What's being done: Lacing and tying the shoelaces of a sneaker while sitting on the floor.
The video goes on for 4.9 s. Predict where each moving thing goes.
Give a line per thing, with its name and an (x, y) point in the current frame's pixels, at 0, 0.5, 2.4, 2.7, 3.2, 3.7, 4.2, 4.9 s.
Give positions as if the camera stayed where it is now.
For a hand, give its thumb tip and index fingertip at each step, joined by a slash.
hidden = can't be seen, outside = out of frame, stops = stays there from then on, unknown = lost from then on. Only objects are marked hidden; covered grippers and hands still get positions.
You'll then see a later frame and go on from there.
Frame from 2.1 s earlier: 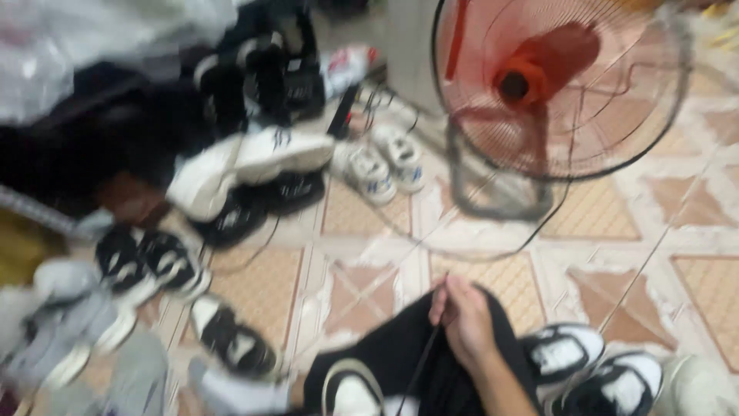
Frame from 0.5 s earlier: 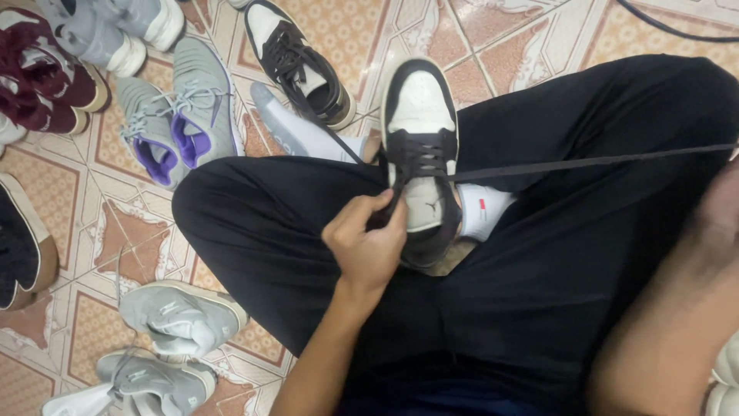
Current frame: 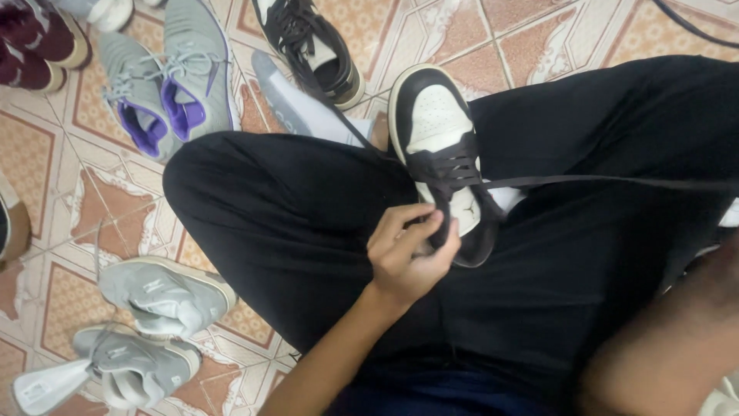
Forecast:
black and white sneaker: (445, 165) (453, 161) (420, 182) (432, 188) stops
dark flat shoelace: hidden (529, 168) (639, 207) outside (444, 200) (438, 193) outside (556, 197)
left hand: (451, 218)/(441, 217) (474, 241)/(474, 219) (448, 205)/(452, 182) (578, 231)/(586, 218) outside outside outside (520, 204)/(539, 163)

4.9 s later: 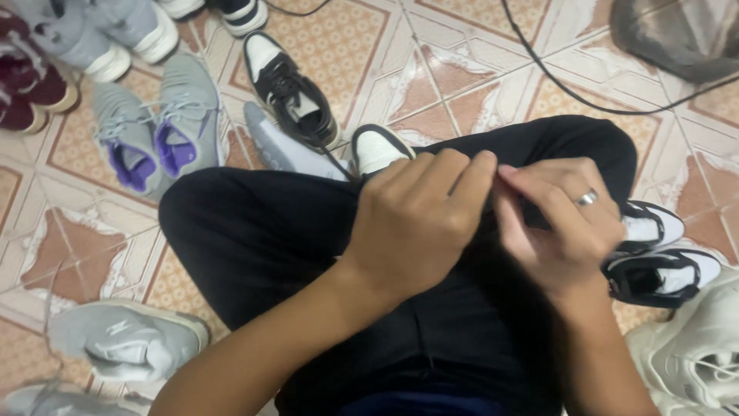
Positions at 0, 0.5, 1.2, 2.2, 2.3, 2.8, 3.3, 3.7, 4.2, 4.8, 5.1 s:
black and white sneaker: (383, 156) (418, 211) (401, 190) (392, 185) (392, 194) (392, 194) (392, 194) (388, 184) stops
dark flat shoelace: (497, 179) (411, 201) (299, 229) (328, 283) (355, 281) (393, 187) (395, 201) (403, 203) stops
left hand: (475, 179)/(483, 149) (377, 189)/(365, 161) (123, 254)/(91, 274) (302, 291)/(281, 279) (313, 281)/(286, 272) (349, 217)/(343, 218) (368, 223)/(361, 224) (381, 223)/(375, 223) (383, 221)/(375, 221) (386, 227)/(377, 221) (380, 227)/(376, 216)
right hand: (503, 183)/(506, 169) (401, 190)/(405, 176) (428, 203)/(428, 173) (361, 271)/(347, 234) (360, 274)/(366, 256) (461, 140)/(475, 128) (459, 168)/(476, 141) (418, 232)/(426, 225) (397, 239)/(403, 225) stops

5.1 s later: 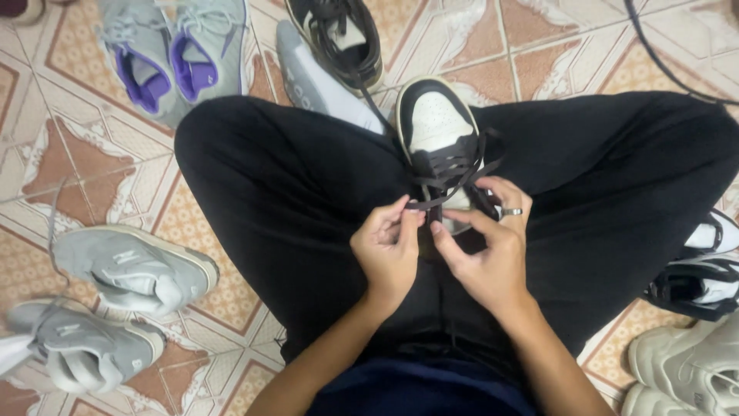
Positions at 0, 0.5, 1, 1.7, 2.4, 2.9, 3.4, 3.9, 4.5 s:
black and white sneaker: (445, 165) (449, 169) (449, 173) (451, 177) (458, 178) stops
dark flat shoelace: (448, 185) (448, 183) (450, 184) (455, 192) (462, 193) (459, 193) (460, 191) (456, 200) (481, 236)
left hand: (414, 210)/(412, 198) (416, 209)/(414, 197) (418, 208)/(421, 199) (434, 224)/(436, 215) (459, 231)/(450, 211) (458, 228)/(439, 210) (452, 227)/(447, 213) (443, 223)/(442, 211) (438, 222)/(433, 208)
right hand: (432, 224)/(445, 212) (432, 225)/(444, 215) (431, 230)/(446, 215) (448, 221)/(451, 219) (468, 223)/(473, 231) (469, 219)/(471, 215) (459, 220)/(465, 225) (486, 235)/(496, 241) (595, 318)/(602, 316)

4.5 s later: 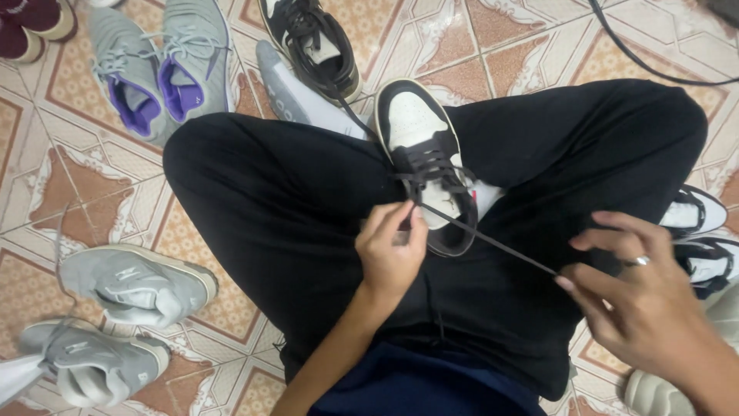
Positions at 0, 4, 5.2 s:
black and white sneaker: (427, 168) (435, 196) (428, 195)
dark flat shoelace: (462, 225) (534, 290) (384, 394)
left hand: (416, 214)/(409, 202) (482, 271)/(476, 272) (404, 378)/(413, 367)
right hand: (573, 294)/(580, 292) (699, 322)/(709, 335) (442, 201)/(447, 196)

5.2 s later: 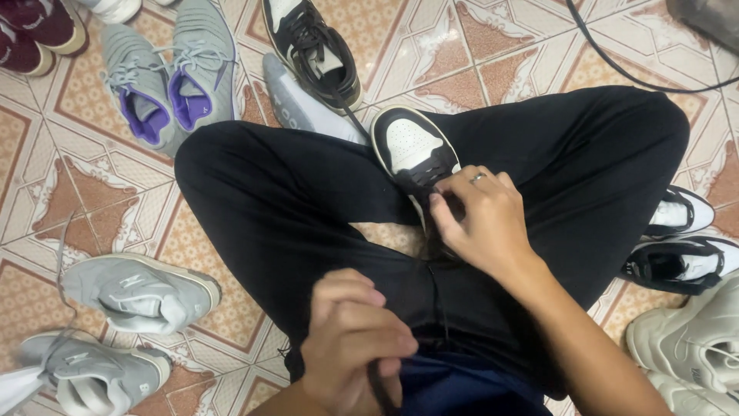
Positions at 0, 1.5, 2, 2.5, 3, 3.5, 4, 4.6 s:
black and white sneaker: (424, 177) (458, 161) (458, 161) (458, 161) (458, 161) (458, 161) (453, 174) (440, 174)
dark flat shoelace: (387, 364) (571, 198) (573, 201) (596, 183) (614, 145) (554, 160) (456, 171) (432, 192)
left hand: (405, 348)/(413, 341) (521, 197)/(525, 208) (509, 205)/(508, 217) (557, 175)/(549, 204) (615, 159)/(604, 190) (579, 174)/(567, 199) (439, 171)/(442, 174) (421, 211)/(418, 203)
right hand: (438, 199)/(442, 194) (721, 193)/(697, 192) unknown

